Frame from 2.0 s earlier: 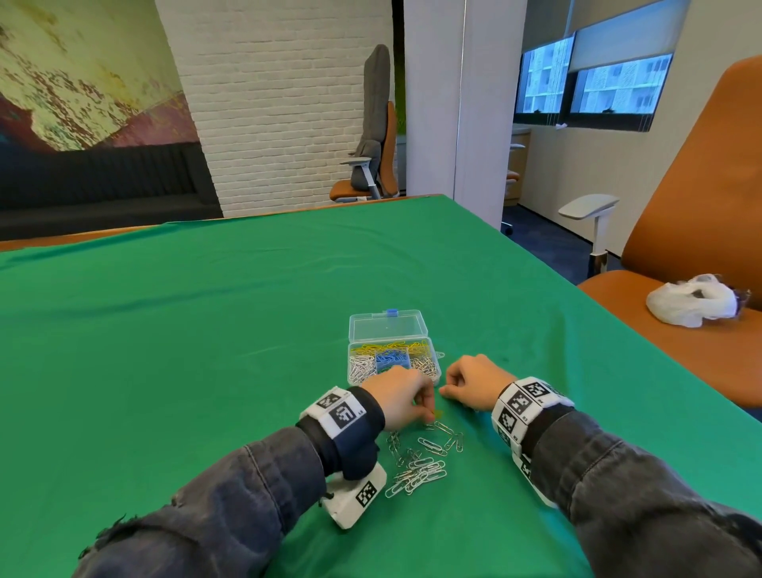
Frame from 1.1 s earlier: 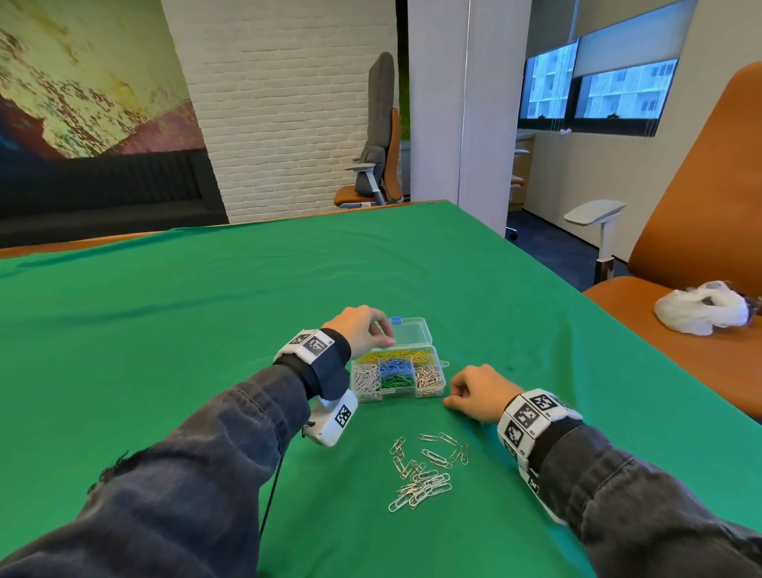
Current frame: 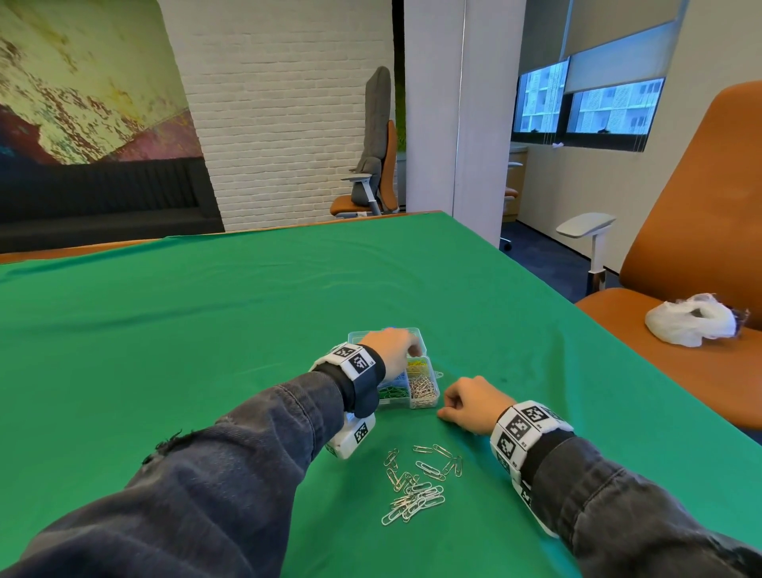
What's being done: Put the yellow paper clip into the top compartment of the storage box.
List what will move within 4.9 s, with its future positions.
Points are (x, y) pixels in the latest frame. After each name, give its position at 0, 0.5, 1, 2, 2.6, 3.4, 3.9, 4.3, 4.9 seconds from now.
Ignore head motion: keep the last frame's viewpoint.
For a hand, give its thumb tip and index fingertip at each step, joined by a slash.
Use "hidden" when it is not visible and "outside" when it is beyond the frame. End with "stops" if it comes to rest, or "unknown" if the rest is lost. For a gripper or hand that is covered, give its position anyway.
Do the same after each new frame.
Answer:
white paper clip: (430, 470) (430, 470) (430, 470) (430, 470) (416, 467) (386, 388) (364, 377) hidden hidden
white paper clip: hidden hidden hidden (380, 504) (386, 504) (362, 448) (350, 418) (334, 412) hidden
left hand: (394, 351)/(417, 353) (399, 346)/(413, 352) (416, 475)/(402, 446) (368, 452)/(375, 438) (385, 510)/(387, 495) (371, 457)/(366, 446) (344, 424)/(340, 418) (367, 371)/(351, 368) (338, 407)/(331, 405)
right hand: (438, 411)/(454, 416) (437, 410)/(452, 415) (418, 445)/(439, 435) (411, 445)/(414, 435) (413, 477)/(416, 464) (381, 390)/(391, 385) (361, 374)/(366, 374) (402, 408)/(409, 409) (425, 517)/(426, 487)

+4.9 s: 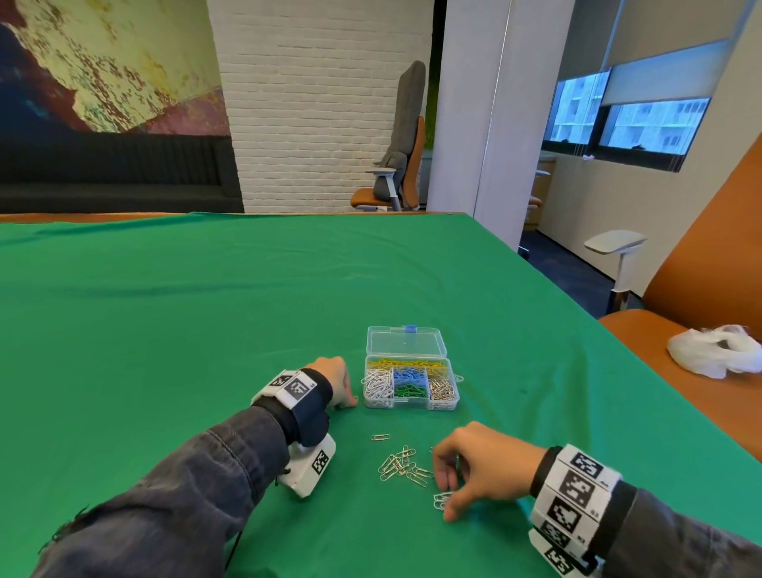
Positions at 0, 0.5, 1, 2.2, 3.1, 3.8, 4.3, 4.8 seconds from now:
pair of white paper clips: (443, 501) (445, 506) (444, 507) (425, 397) (387, 379) hidden hidden hidden
left hand: (356, 400)/(348, 397) (377, 369)/(353, 364) (392, 418)/(375, 374) (429, 393)/(419, 396) (395, 379)/(380, 373) (399, 379)/(382, 374) (393, 367)/(382, 373) (389, 358)/(382, 363)
right hand: (441, 520)/(443, 491) (447, 516)/(451, 498) (447, 515)/(452, 500) (424, 411)/(429, 394) (473, 431)/(489, 435) (469, 435)/(478, 436) stops

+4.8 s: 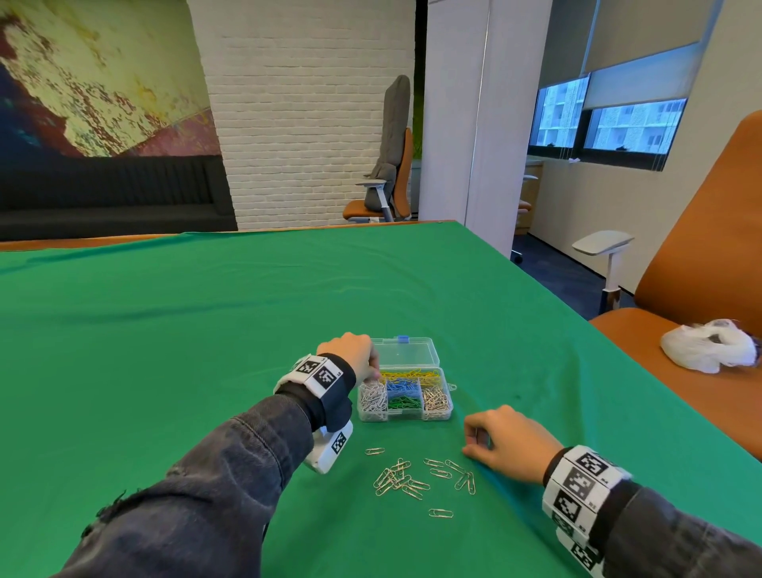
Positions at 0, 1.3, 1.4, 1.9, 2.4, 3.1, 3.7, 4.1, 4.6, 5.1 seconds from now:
bunch of silver paper clips: (401, 479) (401, 479) (401, 479) (401, 479) (427, 494) (429, 493) (428, 494) (439, 492) (433, 493) (423, 488)
left hand: (381, 371)/(374, 376) (372, 383)/(370, 379) (371, 390)/(370, 386) (390, 481)/(374, 439) (408, 486)/(406, 474) (411, 483)/(408, 478) (388, 447)/(387, 448) (390, 464)/(382, 453) (400, 492)/(387, 465) (399, 472)/(389, 438)
right hand: (460, 446)/(471, 447) (461, 447)/(470, 449) (462, 447)/(469, 449) (444, 490)/(446, 458) (445, 480)/(448, 477) (431, 393)/(434, 394) (426, 517)/(426, 489) (448, 494)/(446, 478) (445, 505)/(444, 482) (438, 491)/(448, 469)

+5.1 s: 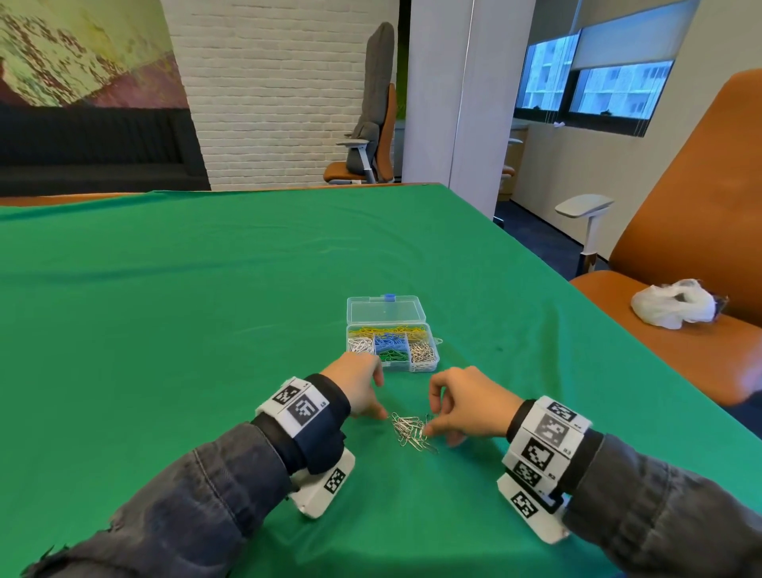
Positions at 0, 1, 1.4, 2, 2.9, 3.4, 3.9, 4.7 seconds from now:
bunch of silver paper clips: (411, 431) (406, 430) (402, 434) (428, 423) (419, 349) stops
left hand: (388, 418)/(378, 388) (376, 428)/(367, 387) (380, 464)/(394, 383) stops
right hand: (425, 433)/(434, 413) (401, 454)/(400, 405) (395, 451)/(392, 422) (415, 424)/(420, 413) (411, 339)/(419, 335) (434, 442)/(437, 425) (445, 448)/(442, 440) (407, 439)/(409, 433)

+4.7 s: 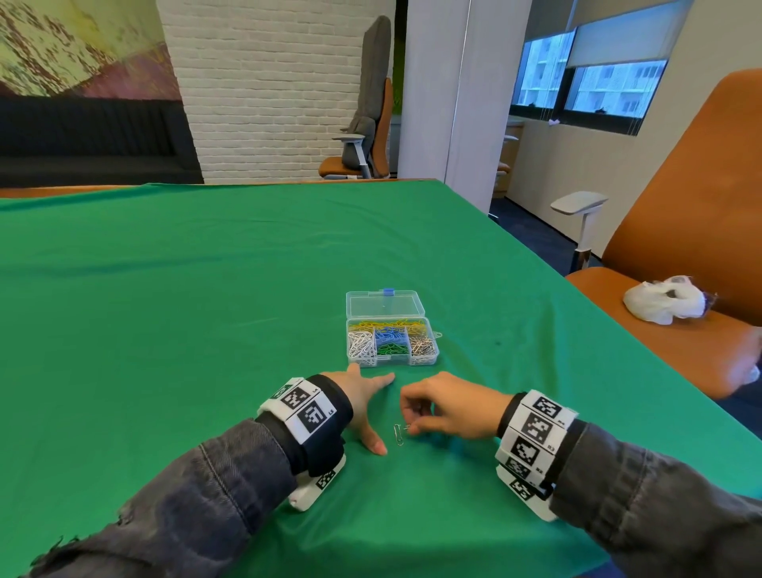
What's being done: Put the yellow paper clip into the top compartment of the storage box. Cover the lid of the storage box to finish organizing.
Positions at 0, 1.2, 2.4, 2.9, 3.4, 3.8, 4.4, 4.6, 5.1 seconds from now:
left hand: (383, 454)/(392, 370) (381, 453)/(393, 370) (382, 454)/(392, 371) (381, 454)/(392, 371) (380, 454)/(392, 371) (382, 453)/(391, 370) (382, 452)/(391, 374) (381, 453)/(391, 373) (378, 377)/(368, 344)
right hand: (409, 430)/(411, 424) (422, 323)/(423, 322) (417, 368)/(418, 337) (400, 372)/(401, 323) (393, 398)/(386, 343) (385, 400)/(379, 342) (383, 394)/(355, 347) (392, 395)/(355, 345) (420, 385)/(426, 322)

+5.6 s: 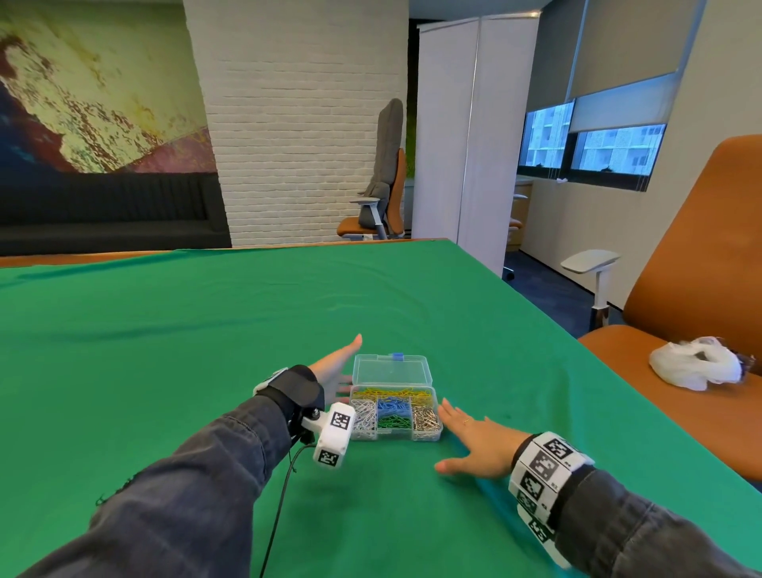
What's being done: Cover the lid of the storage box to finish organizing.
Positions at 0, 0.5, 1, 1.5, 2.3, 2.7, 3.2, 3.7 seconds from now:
clear plastic storage box: (394, 405) (392, 412) (394, 417) (394, 421) (394, 421) (392, 421) (392, 426) (387, 432)
left hand: (363, 337)/(351, 354) (316, 327)/(340, 357) (384, 358)/(384, 386) (394, 428)/(389, 385) (391, 425)/(392, 391) (384, 425)/(390, 390) (390, 458)/(393, 391) (376, 459)/(381, 388)
right hand: (436, 469)/(437, 405) (442, 471)/(437, 403) (467, 410)/(455, 395) (419, 430)/(415, 391) (407, 443)/(421, 418) (395, 445)/(427, 419) (399, 448)/(397, 392) (409, 467)/(402, 385)

